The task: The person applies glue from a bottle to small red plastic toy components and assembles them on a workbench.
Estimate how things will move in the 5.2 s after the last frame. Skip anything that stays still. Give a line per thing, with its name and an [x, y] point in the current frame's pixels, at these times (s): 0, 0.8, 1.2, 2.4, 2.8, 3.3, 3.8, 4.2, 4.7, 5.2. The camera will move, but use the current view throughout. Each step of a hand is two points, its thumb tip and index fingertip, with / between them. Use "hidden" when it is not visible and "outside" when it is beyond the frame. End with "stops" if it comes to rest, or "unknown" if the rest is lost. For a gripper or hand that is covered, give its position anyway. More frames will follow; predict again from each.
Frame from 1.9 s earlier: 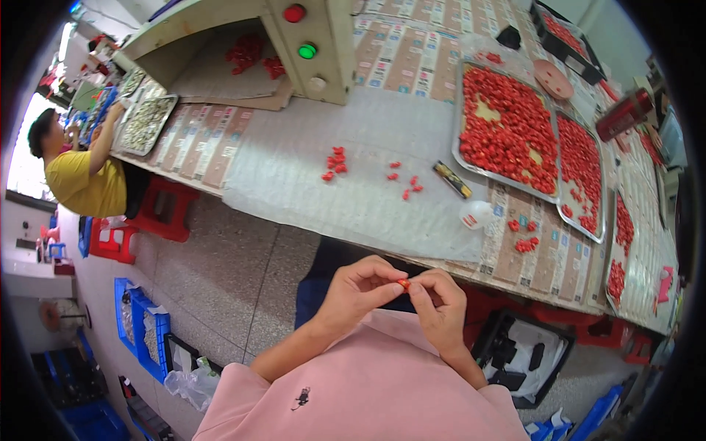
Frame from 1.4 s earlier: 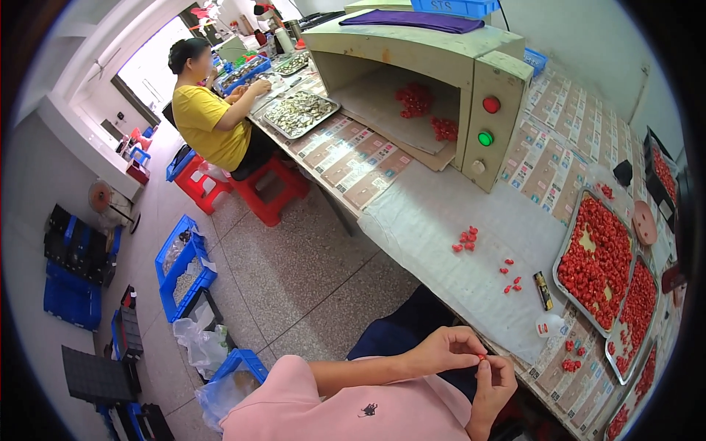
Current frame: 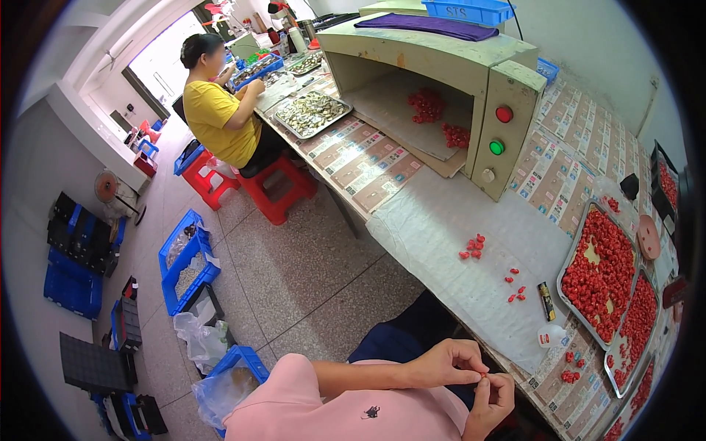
small red plastic toy piece: [484, 375] [483, 378] [483, 377] [472, 376] [470, 376] [469, 376] [470, 377] [473, 375] stops
left hand: [477, 379]/[485, 374] [476, 382]/[485, 377] [476, 381]/[484, 376] [464, 380]/[476, 373] [465, 380]/[475, 372] [463, 379]/[474, 371] [464, 380]/[474, 373] [469, 370]/[476, 366] [469, 378]/[476, 370] [469, 380]/[476, 371]
right hand: [488, 377]/[489, 376] [488, 380]/[489, 379] [487, 378]/[489, 377] [473, 382]/[477, 380] [473, 383]/[476, 379] [472, 384]/[476, 379] [473, 384]/[477, 379] [481, 382]/[484, 377] [478, 383]/[483, 378] unknown

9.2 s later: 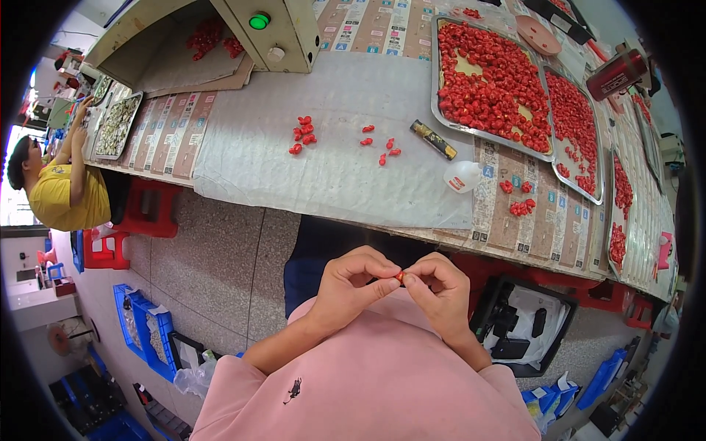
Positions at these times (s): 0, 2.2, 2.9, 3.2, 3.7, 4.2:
small red plastic toy piece: [399, 277] [401, 273] [401, 277] [400, 277] [408, 275] [423, 265]
left hand: [396, 285]/[398, 276] [393, 281]/[401, 266] [393, 285]/[400, 274] [394, 282]/[400, 272] [401, 280]/[406, 269] [415, 273]/[423, 256]
right hand: [406, 279]/[408, 274] [408, 277]/[408, 272] [409, 279]/[409, 275] [409, 279]/[409, 273] [413, 278]/[413, 272] [427, 271]/[429, 263]

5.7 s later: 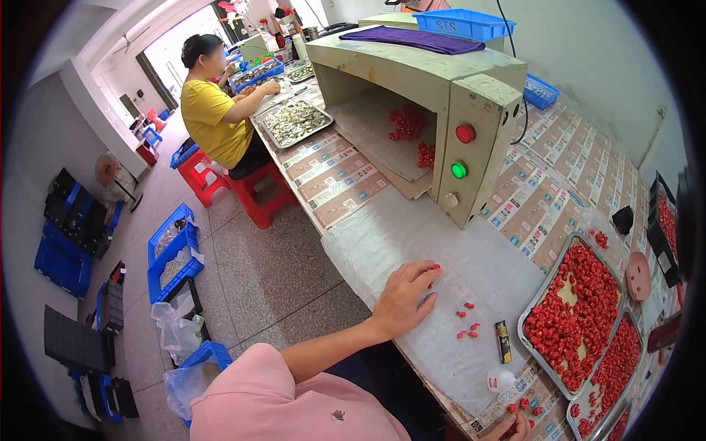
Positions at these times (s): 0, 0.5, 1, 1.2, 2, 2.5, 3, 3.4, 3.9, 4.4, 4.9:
left hand: [431, 297]/[439, 273] [429, 295]/[439, 273] [429, 294]/[439, 273] [428, 294]/[439, 272] [426, 292]/[438, 273] [426, 290]/[438, 273] [432, 364]/[446, 353] outside unknown
right hand: [520, 413]/[524, 409] [521, 416]/[525, 412] [498, 410]/[522, 402] [490, 394]/[527, 390] [495, 378]/[514, 375] [491, 379]/[512, 378] [496, 382]/[517, 373] [496, 383]/[516, 375] [496, 381]/[517, 375] [495, 384]/[514, 376] [493, 388]/[514, 380]

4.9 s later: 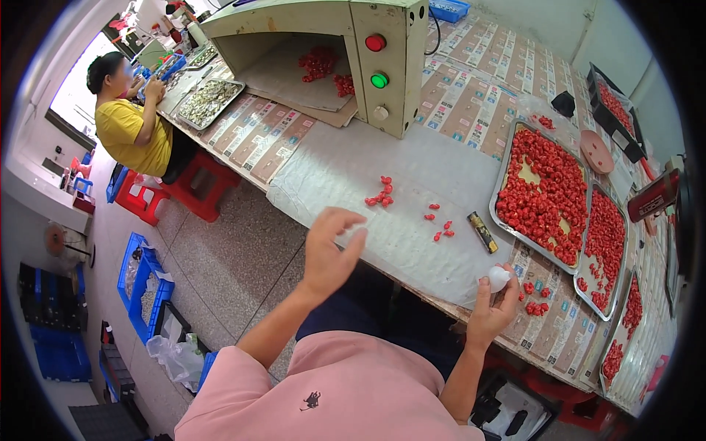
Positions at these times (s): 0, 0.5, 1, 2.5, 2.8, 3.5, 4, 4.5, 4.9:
small red plastic toy piece: [371, 201] [371, 201] [367, 199] [407, 225] stops
left hand: [363, 235]/[362, 224] [374, 206]/[374, 198] [371, 202]/[371, 196] [402, 226]/[410, 217] stops

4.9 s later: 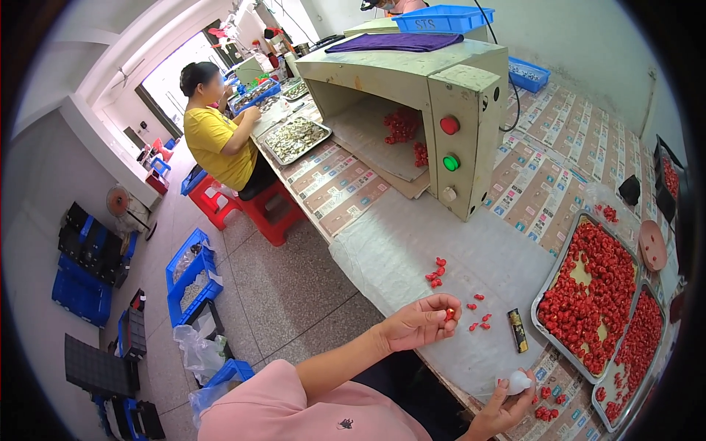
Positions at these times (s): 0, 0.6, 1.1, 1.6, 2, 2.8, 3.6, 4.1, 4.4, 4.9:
small red plastic toy piece: [449, 314] [448, 314] [448, 313] [451, 313] [453, 315] [453, 316] [453, 350] [435, 369] [434, 375] [437, 375]
white plastic glue bottle: [516, 383] [514, 382] [515, 383] [518, 386] [521, 387] [521, 392] [508, 402] [475, 414] [479, 424] [475, 424]
left hand: [443, 314]/[456, 305] [442, 314]/[456, 304] [440, 313]/[453, 304] [444, 313]/[457, 304] [447, 313]/[459, 307] [446, 319]/[456, 308] [445, 352]/[459, 339] [426, 366]/[443, 360] [427, 372]/[442, 366] [429, 375]/[442, 368]
right hand: [510, 378]/[530, 371] [506, 384]/[527, 372] [508, 384]/[528, 372] [511, 388]/[532, 375] [513, 390]/[533, 376] [513, 390]/[536, 381] [502, 404]/[527, 387] [456, 414]/[496, 398] [458, 422]/[497, 417] [455, 425]/[487, 417]

